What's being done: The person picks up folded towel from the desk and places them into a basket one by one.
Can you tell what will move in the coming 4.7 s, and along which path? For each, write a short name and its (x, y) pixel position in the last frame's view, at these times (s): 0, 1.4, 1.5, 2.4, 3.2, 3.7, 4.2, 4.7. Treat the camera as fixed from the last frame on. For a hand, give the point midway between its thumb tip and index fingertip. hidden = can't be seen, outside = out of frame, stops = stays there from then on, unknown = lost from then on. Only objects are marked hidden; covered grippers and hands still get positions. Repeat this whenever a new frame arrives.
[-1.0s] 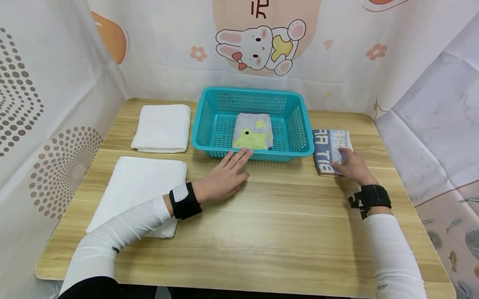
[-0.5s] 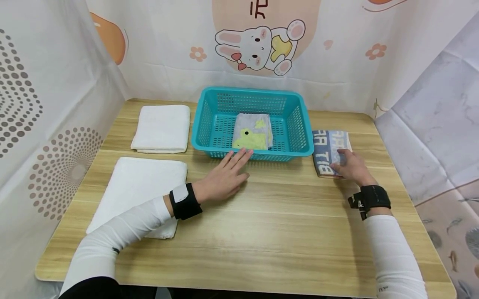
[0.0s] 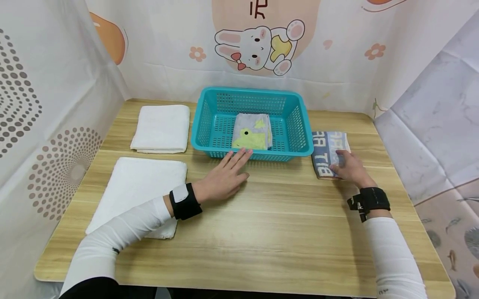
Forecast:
blue towel with white lettering: (330, 154) (328, 158) (328, 158) (326, 161) (324, 163) (322, 166) (320, 168) (317, 171)
right hand: (340, 159) (338, 163) (338, 163) (336, 165) (335, 167) (333, 170) (331, 172) (328, 175)

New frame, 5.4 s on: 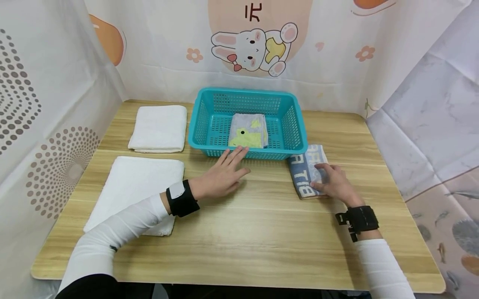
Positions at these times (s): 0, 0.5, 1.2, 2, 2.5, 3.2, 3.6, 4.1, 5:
blue towel with white lettering: (309, 171) (309, 173) (307, 179) (296, 186) (286, 186) (277, 186) (270, 189) (262, 194) (256, 194)
right hand: (319, 177) (318, 178) (317, 185) (308, 191) (304, 186) (299, 182) (291, 184) (279, 189) (276, 185)

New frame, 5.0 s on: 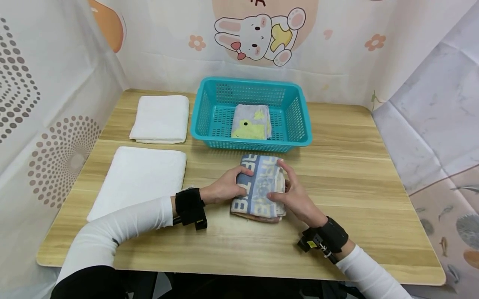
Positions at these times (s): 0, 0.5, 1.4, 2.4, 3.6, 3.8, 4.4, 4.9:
blue towel with white lettering: (259, 187) (262, 179) (260, 128) (254, 109) (254, 118) stops
left hand: (255, 186) (255, 179) (252, 128) (250, 106) (249, 117) (249, 116) (249, 123) (255, 127)
right hand: (279, 179) (278, 180) (275, 129) (267, 109) (268, 121) stops

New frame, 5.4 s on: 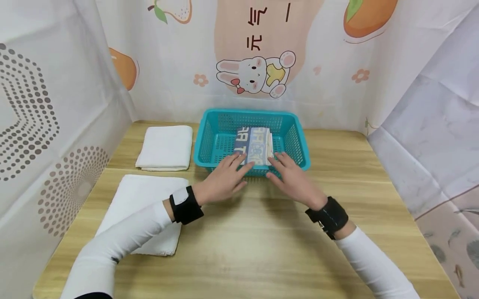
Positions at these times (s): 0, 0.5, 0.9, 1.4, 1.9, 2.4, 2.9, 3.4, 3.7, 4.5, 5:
left hand: (254, 174) (252, 199) (250, 206) (247, 212) (227, 204) (197, 195) (167, 195) (146, 203) (144, 204) (132, 209) (133, 209)
right hand: (273, 168) (270, 195) (267, 204) (265, 210) unknown

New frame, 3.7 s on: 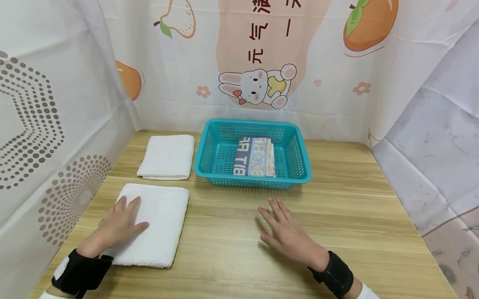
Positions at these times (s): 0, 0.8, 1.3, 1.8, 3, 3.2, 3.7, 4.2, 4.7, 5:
large folded white towel: (143, 224) (143, 224) (143, 223) (143, 223) (148, 226) (151, 226) (157, 225) (161, 225) (165, 225) (169, 225)
left hand: (144, 212) (132, 218) (133, 217) (134, 218) (138, 220) (140, 220) (145, 218) (150, 219) (156, 219) (159, 219)

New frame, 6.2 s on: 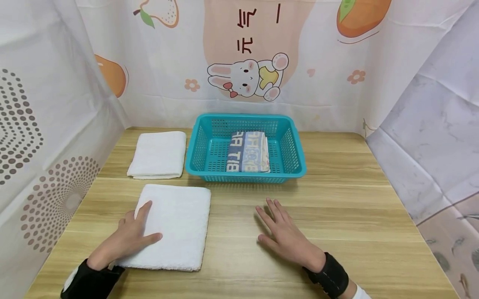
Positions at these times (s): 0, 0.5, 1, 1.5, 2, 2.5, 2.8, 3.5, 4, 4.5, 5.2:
large folded white towel: (167, 227) (170, 226) (173, 225) (176, 226) (181, 225) (183, 225) (185, 225) (185, 224) (188, 225) (190, 225) (195, 224)
left hand: (158, 220) (161, 219) (164, 219) (167, 219) (172, 219) (175, 219) (176, 219) (176, 219) (180, 219) (180, 218) (186, 216)

